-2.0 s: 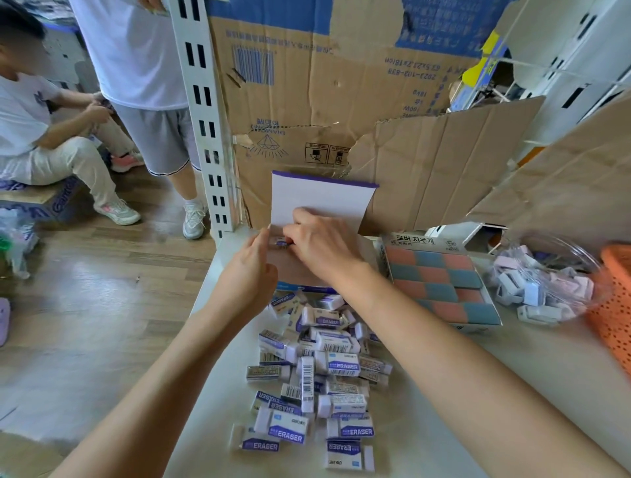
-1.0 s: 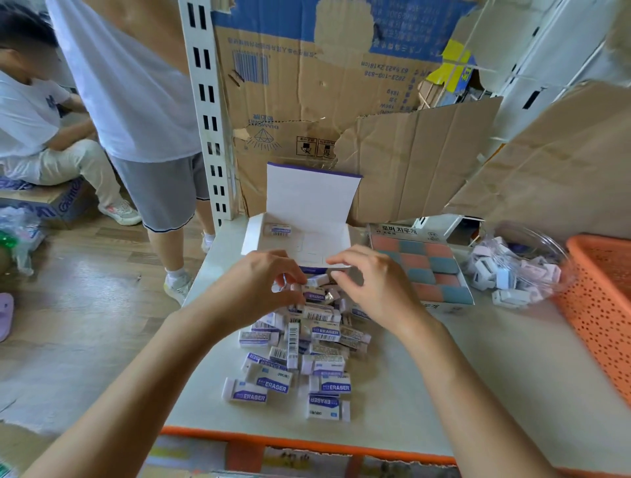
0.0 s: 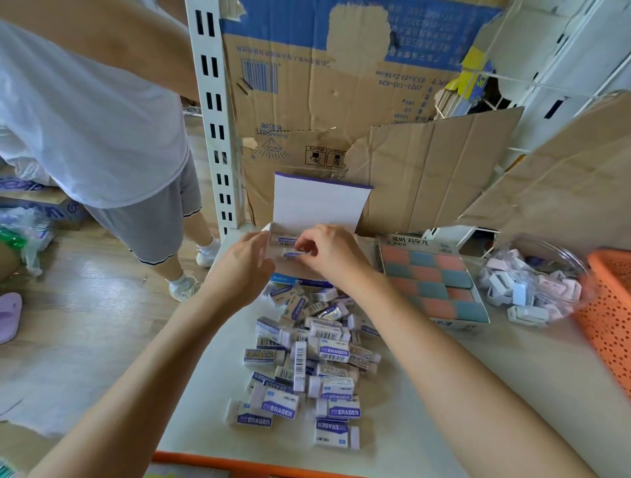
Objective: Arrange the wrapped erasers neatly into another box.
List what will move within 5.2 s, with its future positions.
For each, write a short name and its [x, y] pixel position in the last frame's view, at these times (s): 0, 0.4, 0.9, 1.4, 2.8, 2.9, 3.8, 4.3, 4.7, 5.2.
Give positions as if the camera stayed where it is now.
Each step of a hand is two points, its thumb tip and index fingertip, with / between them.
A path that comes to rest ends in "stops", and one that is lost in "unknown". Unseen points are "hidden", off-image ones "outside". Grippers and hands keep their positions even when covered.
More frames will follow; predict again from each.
white eraser in purple sleeve: [292, 254] [279, 248] [281, 246] stops
white eraser in purple sleeve: hidden hidden hidden [297, 307] [284, 259] stops
white eraser in purple sleeve: hidden hidden hidden hidden hidden hidden [282, 293] [298, 272] [309, 283] [313, 261]
left hand: [269, 254]/[268, 224] [269, 252]/[270, 223] [270, 250]/[272, 226] [306, 314]/[304, 294] [278, 260]/[268, 228] [278, 262]/[271, 230] [290, 297]/[293, 279] [309, 283]/[290, 264] [298, 254]/[303, 257] [283, 247]/[288, 238]
right hand: [296, 252]/[294, 243] [283, 244]/[290, 241] [287, 238]/[290, 239] [333, 275]/[327, 267] [291, 256]/[290, 250] [288, 253]/[288, 249] [326, 276]/[323, 273] [304, 277]/[307, 272] [312, 276]/[313, 248] [317, 265]/[317, 253]

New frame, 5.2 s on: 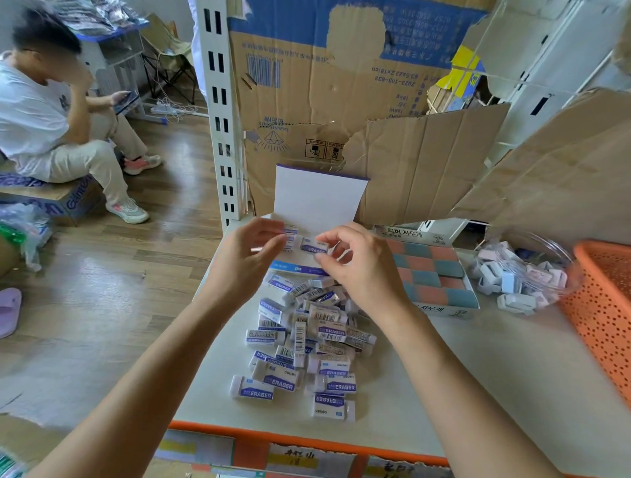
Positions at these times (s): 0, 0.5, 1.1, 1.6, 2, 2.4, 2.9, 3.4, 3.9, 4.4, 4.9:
white eraser in purple sleeve: [313, 247] [282, 254] stops
white eraser in purple sleeve: [275, 313] [275, 313] [275, 313] [280, 314] [299, 263] [295, 274] [300, 276] [302, 253] [310, 266] [305, 250] [282, 258]
left hand: [284, 235]/[288, 227] [267, 237]/[270, 220] [279, 254]/[283, 248] [286, 312]/[295, 307] [297, 260]/[287, 260] [291, 246]/[290, 246] [296, 279]/[298, 266] [311, 267]/[298, 257] [300, 247]/[302, 250] [263, 233]/[264, 215] [263, 243]/[266, 225]
right hand: [316, 253]/[316, 241] [287, 255]/[289, 246] [311, 256]/[312, 258] [326, 284]/[320, 269] [300, 293]/[307, 250] [313, 245]/[304, 242] [327, 251]/[318, 250] [312, 260]/[310, 248] [315, 257]/[303, 251] [300, 253]/[306, 240] [284, 260]/[284, 254]

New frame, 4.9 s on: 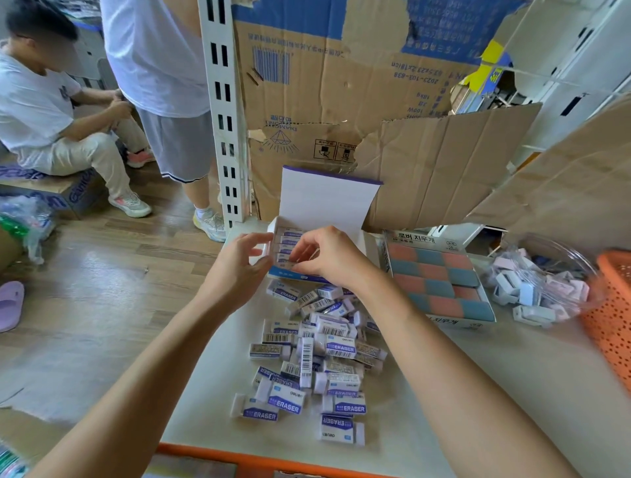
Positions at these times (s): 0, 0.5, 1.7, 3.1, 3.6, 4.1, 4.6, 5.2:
white eraser in purple sleeve: [287, 264] [287, 265] [291, 277] hidden hidden hidden hidden hidden
white eraser in purple sleeve: [307, 362] [307, 362] [302, 351] [338, 247] [317, 238] stops
white eraser in purple sleeve: hidden hidden [289, 401] [289, 401] [289, 401] [289, 401] [289, 401] [306, 318]
left hand: [267, 249]/[271, 228] [269, 249]/[271, 230] [304, 335]/[304, 334] [296, 241]/[294, 224] [295, 252]/[289, 216] [294, 243]/[291, 212] [303, 371]/[303, 363] [304, 321]/[293, 319]
right hand: [290, 266]/[289, 260] [289, 265]/[293, 263] [343, 302]/[335, 296] [342, 254]/[343, 237] [336, 225]/[329, 225] [330, 232]/[327, 233] [350, 290]/[344, 287] [321, 319]/[308, 303]

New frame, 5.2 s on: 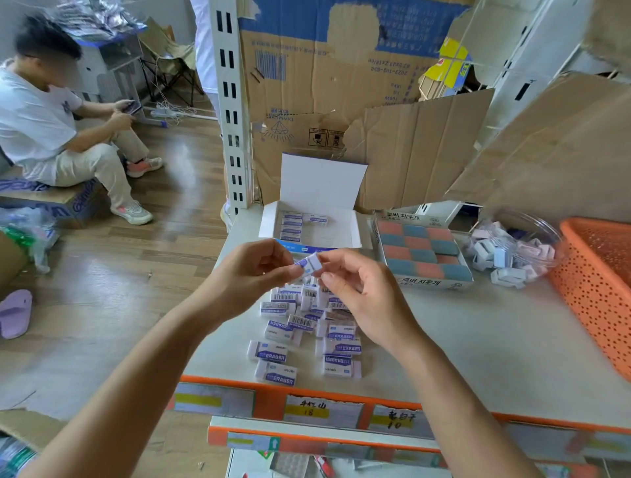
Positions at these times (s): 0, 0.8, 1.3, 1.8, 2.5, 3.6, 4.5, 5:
white eraser in purple sleeve: [308, 266] [330, 243] [321, 226] [312, 226] stops
white eraser in purple sleeve: [276, 374] [276, 374] [276, 374] [276, 374] [276, 374] [295, 312] [340, 235] [317, 232]
left hand: [306, 271]/[297, 274] [320, 230]/[319, 238] [298, 230]/[288, 198] [296, 231]/[287, 204] [304, 305]/[308, 298] [308, 322]/[313, 309] [318, 236]/[313, 207] [303, 232]/[288, 201]
right hand: [321, 274]/[309, 260] [322, 258]/[328, 234] [325, 225]/[322, 215] [317, 221]/[317, 222] [344, 270]/[335, 259] [332, 282]/[328, 283] [338, 242]/[340, 226] [318, 231]/[318, 222]

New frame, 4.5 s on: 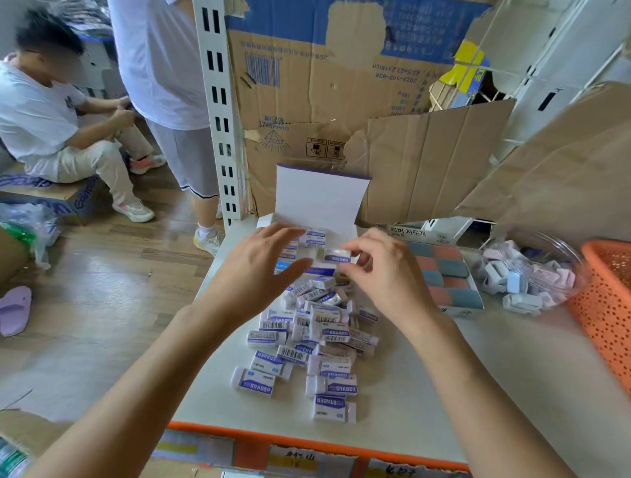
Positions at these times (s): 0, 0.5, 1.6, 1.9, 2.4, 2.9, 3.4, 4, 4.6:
white eraser in purple sleeve: [337, 256] [314, 249] stops
white eraser in purple sleeve: [332, 333] [332, 333] [332, 333] [332, 334] [340, 291] [313, 255] stops
white eraser in purple sleeve: hidden hidden hidden hidden [328, 314] [328, 314] [328, 314] [324, 315] [351, 281]
left hand: [312, 258]/[309, 224] [299, 249]/[284, 214] [327, 336]/[328, 324] [326, 335]/[329, 324] [327, 296]/[326, 263] [288, 247]/[280, 218] [286, 248]/[280, 218] [330, 319]/[330, 301] [354, 298]/[338, 279]
right hand: [335, 263]/[338, 245] [315, 247]/[315, 237] [352, 301]/[348, 292] [353, 305]/[347, 292] [341, 298]/[339, 280] [317, 254]/[313, 246] [311, 255]/[313, 252] [348, 293]/[343, 272] [348, 287]/[361, 273]

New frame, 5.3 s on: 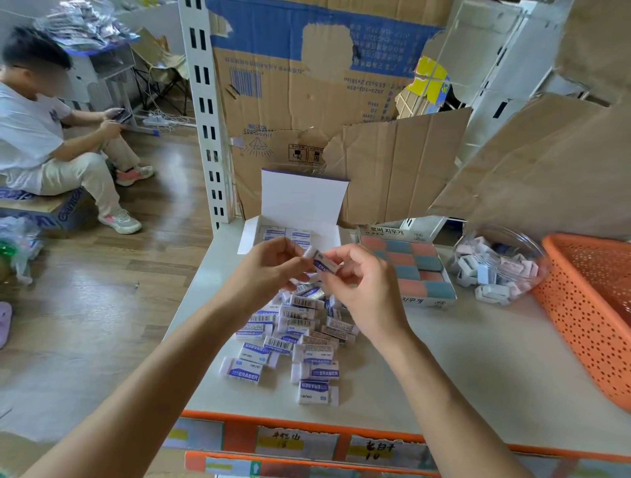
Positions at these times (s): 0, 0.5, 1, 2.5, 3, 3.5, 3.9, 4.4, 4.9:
white eraser in purple sleeve: [322, 262] [302, 261] [295, 262] hidden hidden hidden hidden hidden hidden
white eraser in purple sleeve: hidden hidden hidden [325, 286] [325, 267] [324, 232] [319, 234] [319, 236] [323, 239]
left hand: [316, 255]/[310, 260] [267, 245]/[268, 225] [268, 248]/[269, 227] [313, 282]/[315, 293] [316, 258]/[314, 266] [302, 243]/[305, 230] [305, 243]/[305, 239] [303, 247]/[302, 243] [324, 303]/[325, 299]
right hand: [316, 273]/[320, 260] [302, 261]/[297, 252] [299, 266]/[300, 262] [327, 283]/[322, 264] [315, 276]/[319, 256] [329, 230]/[328, 221] [332, 222]/[327, 221] [330, 227]/[325, 231] [350, 283]/[342, 272]

